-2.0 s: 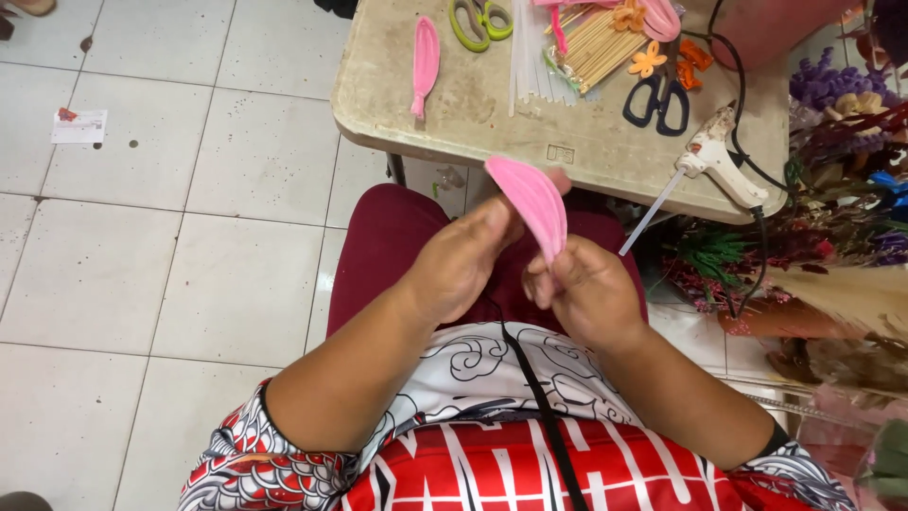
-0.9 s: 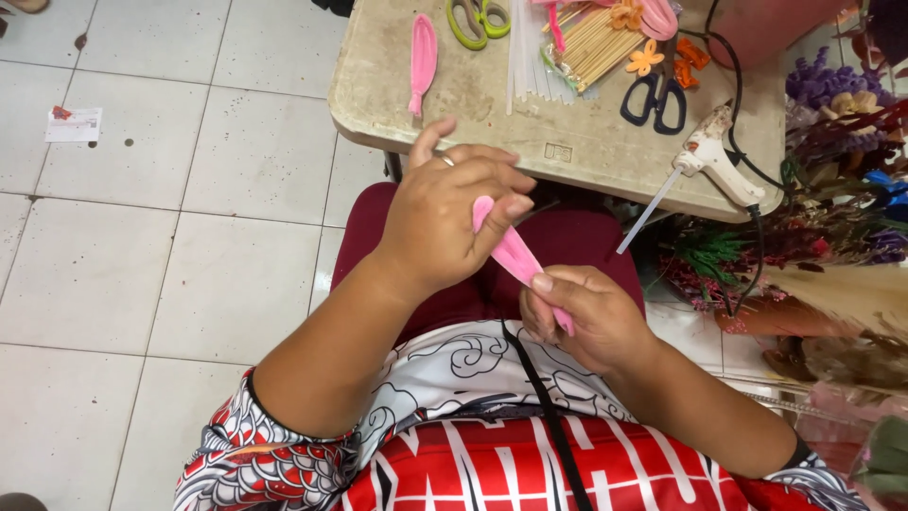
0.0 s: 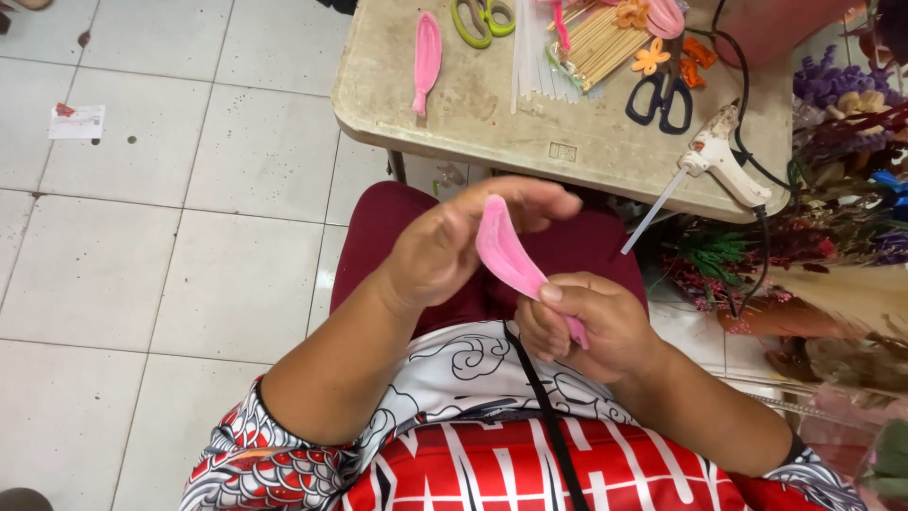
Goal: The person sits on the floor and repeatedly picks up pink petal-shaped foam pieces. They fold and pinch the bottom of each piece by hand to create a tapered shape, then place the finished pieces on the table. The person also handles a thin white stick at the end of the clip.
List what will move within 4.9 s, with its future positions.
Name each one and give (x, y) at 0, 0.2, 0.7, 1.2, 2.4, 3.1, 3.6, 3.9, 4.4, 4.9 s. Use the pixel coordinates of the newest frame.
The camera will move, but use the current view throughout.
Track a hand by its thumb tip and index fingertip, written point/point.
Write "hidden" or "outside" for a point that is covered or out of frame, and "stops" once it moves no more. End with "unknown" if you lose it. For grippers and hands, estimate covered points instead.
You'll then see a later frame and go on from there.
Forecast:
pink petal: (506, 255) (521, 262) (542, 218) (570, 264) (516, 192) (479, 214) (509, 209) (513, 203) (508, 224) (501, 221)
left hand: (446, 207)/(548, 188) (494, 239)/(553, 249) (542, 228)/(555, 230) (591, 277)/(570, 281) (545, 214)/(554, 200) (535, 231)/(559, 245) (527, 248)/(580, 237) (551, 239)/(592, 222) (510, 203)/(565, 209) (535, 230)/(570, 212)
right hand: (545, 290)/(567, 338) (554, 293)/(581, 339) (585, 249)/(592, 186) (583, 274)/(594, 250) (535, 245)/(526, 257) (527, 266)/(523, 292) (543, 266)/(521, 250) (545, 264)/(530, 253) (543, 256)/(530, 251) (533, 254)/(527, 256)

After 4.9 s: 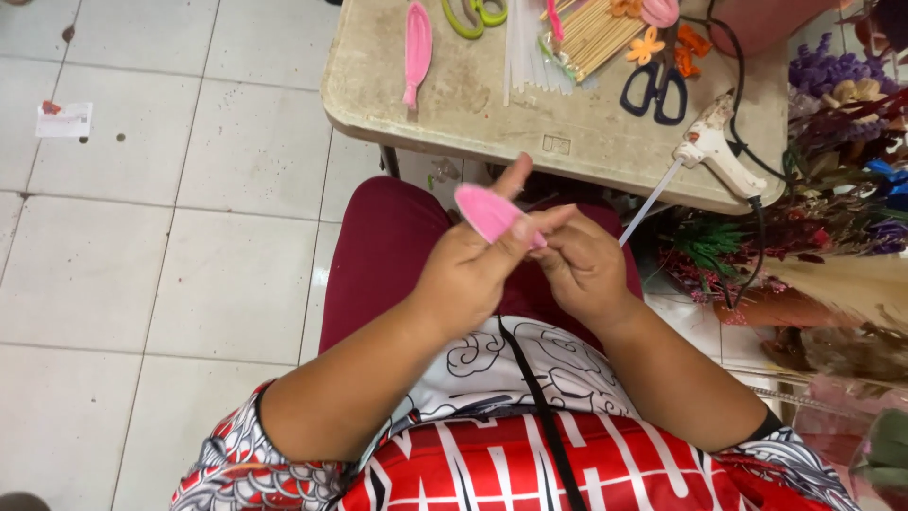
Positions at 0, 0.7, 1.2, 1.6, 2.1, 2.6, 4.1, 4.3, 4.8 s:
pink petal: (495, 216) (497, 236) (509, 199) (499, 202) (488, 220) (484, 181) (393, 32) stops
left hand: (529, 224)/(566, 206) (471, 169)/(486, 250) (522, 228)/(564, 200) (555, 235)/(586, 235) (473, 167)/(540, 181) (532, 220)/(540, 207) (390, 81)/(391, 85) (353, 90)/(361, 98) (361, 177)/(376, 214)
right hand: (528, 249)/(522, 251) (525, 252)/(516, 274) (536, 249)/(524, 254) (533, 251)/(519, 259) (524, 257)/(512, 257) (518, 248)/(509, 246) (504, 244)/(493, 225) (526, 154)/(524, 161) (644, 28)/(627, 43)

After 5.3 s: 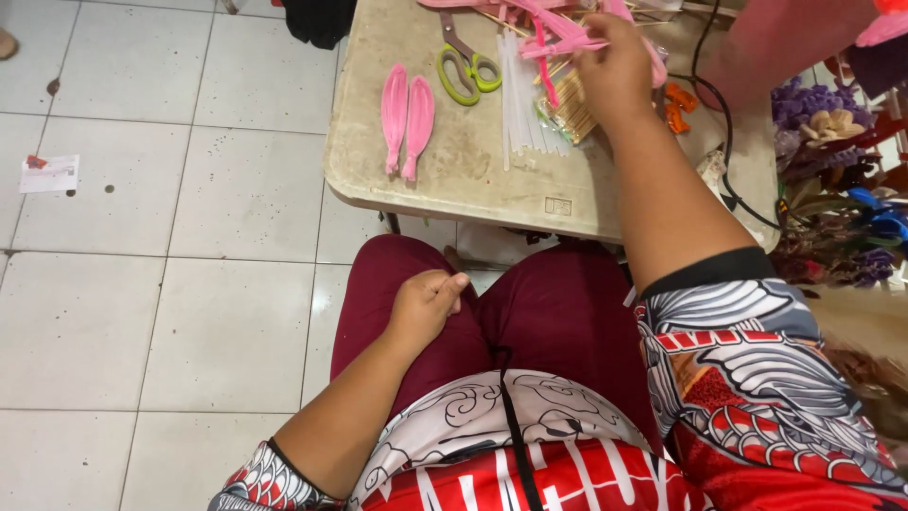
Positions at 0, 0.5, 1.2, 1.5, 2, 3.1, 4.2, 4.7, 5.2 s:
pink petal: (556, 47) (541, 49) (606, 114) (564, 244) (568, 312) (552, 311) (559, 326) (533, 297) (534, 315)
left hand: (465, 275)/(453, 310) (446, 285)/(465, 287) (474, 285)/(482, 278) (520, 263)/(530, 240) (556, 286)/(563, 272) (574, 293)/(563, 270) (526, 269)/(543, 279) (602, 349)/(624, 273) (536, 315)/(605, 255)
right hand: (593, 47)/(595, 17) (555, 72)/(550, 33) (651, 174)/(658, 141) (648, 294)/(655, 270) (586, 327)/(577, 285) (562, 328)/(548, 325) (591, 335)/(528, 341) (577, 336)/(544, 345) (567, 344)/(554, 361)

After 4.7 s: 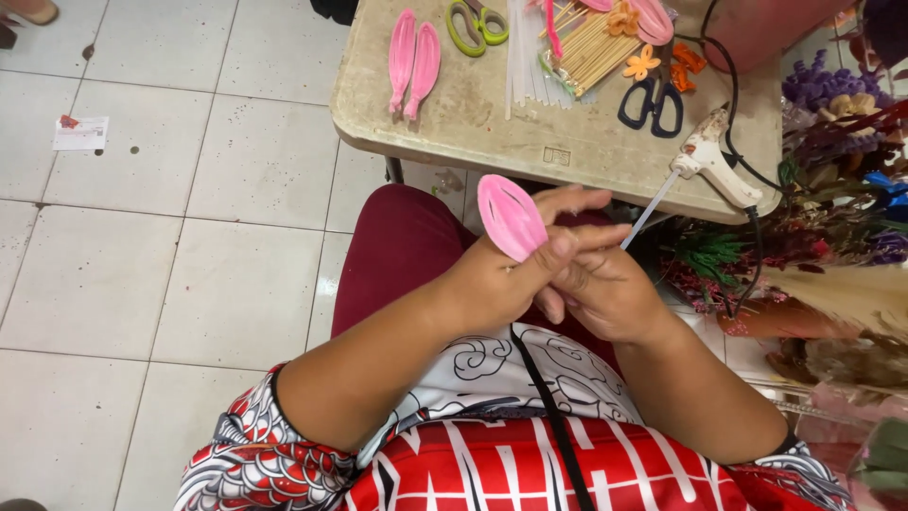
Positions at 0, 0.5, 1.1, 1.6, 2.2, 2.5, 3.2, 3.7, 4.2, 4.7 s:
pink petal: (512, 219) (511, 234) (503, 238) (515, 215) (522, 232) (522, 220) (519, 212) (524, 238) (526, 234) (501, 232)
left hand: (569, 254)/(599, 194) (502, 206)/(580, 175) (520, 203)/(613, 237) (553, 252)/(597, 220) (516, 195)/(580, 215) (564, 257)/(588, 216) (470, 183)/(542, 181) (493, 194)/(526, 194) (477, 208)/(536, 190) (549, 250)/(599, 221)
right hand: (555, 264)/(524, 274) (544, 269)/(533, 290) (557, 281)/(542, 285) (559, 273)/(537, 279) (560, 257)/(539, 248) (555, 260)/(528, 244) (547, 254)/(533, 264) (548, 268)/(539, 283) (551, 271)/(540, 285) (536, 274)/(520, 271)

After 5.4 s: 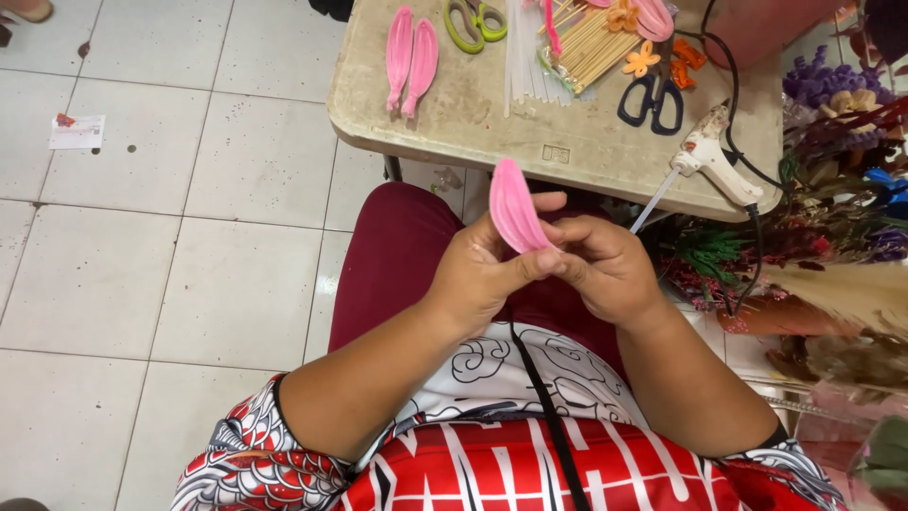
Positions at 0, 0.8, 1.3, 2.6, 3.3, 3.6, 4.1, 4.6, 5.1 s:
pink petal: (516, 209) (535, 216) (525, 229) (519, 228) (552, 188) (553, 197) (545, 200) (526, 188) (523, 205)
left hand: (564, 260)/(561, 222) (578, 263)/(583, 219) (492, 191)/(584, 190) (458, 183)/(553, 162) (555, 251)/(560, 252) (563, 260)/(557, 258) (562, 256)/(553, 257) (553, 242)/(544, 251) (557, 251)/(566, 238)
right hand: (549, 258)/(540, 236) (558, 257)/(540, 251) (563, 264)/(552, 261) (551, 267)/(535, 267) (558, 263)/(542, 263) (550, 263)/(537, 248) (542, 253)/(534, 264) (539, 252)/(531, 264) (538, 249)/(519, 254)

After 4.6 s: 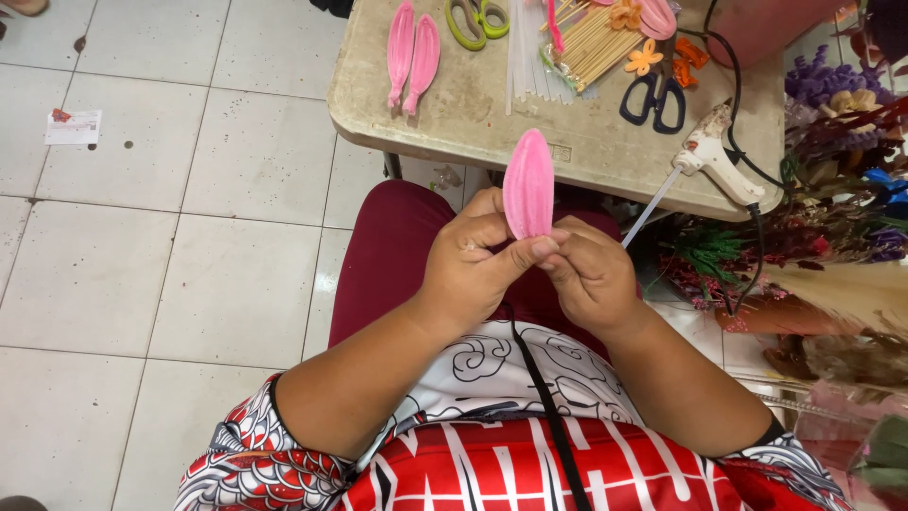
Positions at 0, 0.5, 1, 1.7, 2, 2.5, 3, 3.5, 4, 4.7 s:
pink petal: (529, 186) (526, 203) (509, 223) (523, 157) (481, 62) (439, 66) (439, 53) (437, 61) stops
pink petal: hidden hidden hidden (654, 16) (654, 16) (654, 16) (654, 16) (654, 16) outside outside
left hand: (557, 240)/(548, 249) (561, 249)/(570, 236) (500, 191)/(569, 214) (473, 183)/(501, 156) (505, 241)/(517, 239) (495, 233)/(511, 237) (495, 231)/(511, 237) (500, 246)/(497, 265) (488, 231)/(499, 248) (491, 232)/(500, 247)
right hand: (543, 250)/(534, 262) (541, 247)/(522, 252) (546, 262)/(526, 263) (530, 217)/(524, 214) (500, 119)/(509, 101) (433, 99)/(451, 101) (428, 99)/(427, 83) (536, 18)/(537, 36) (569, 14)/(574, 7) (617, 18)/outside

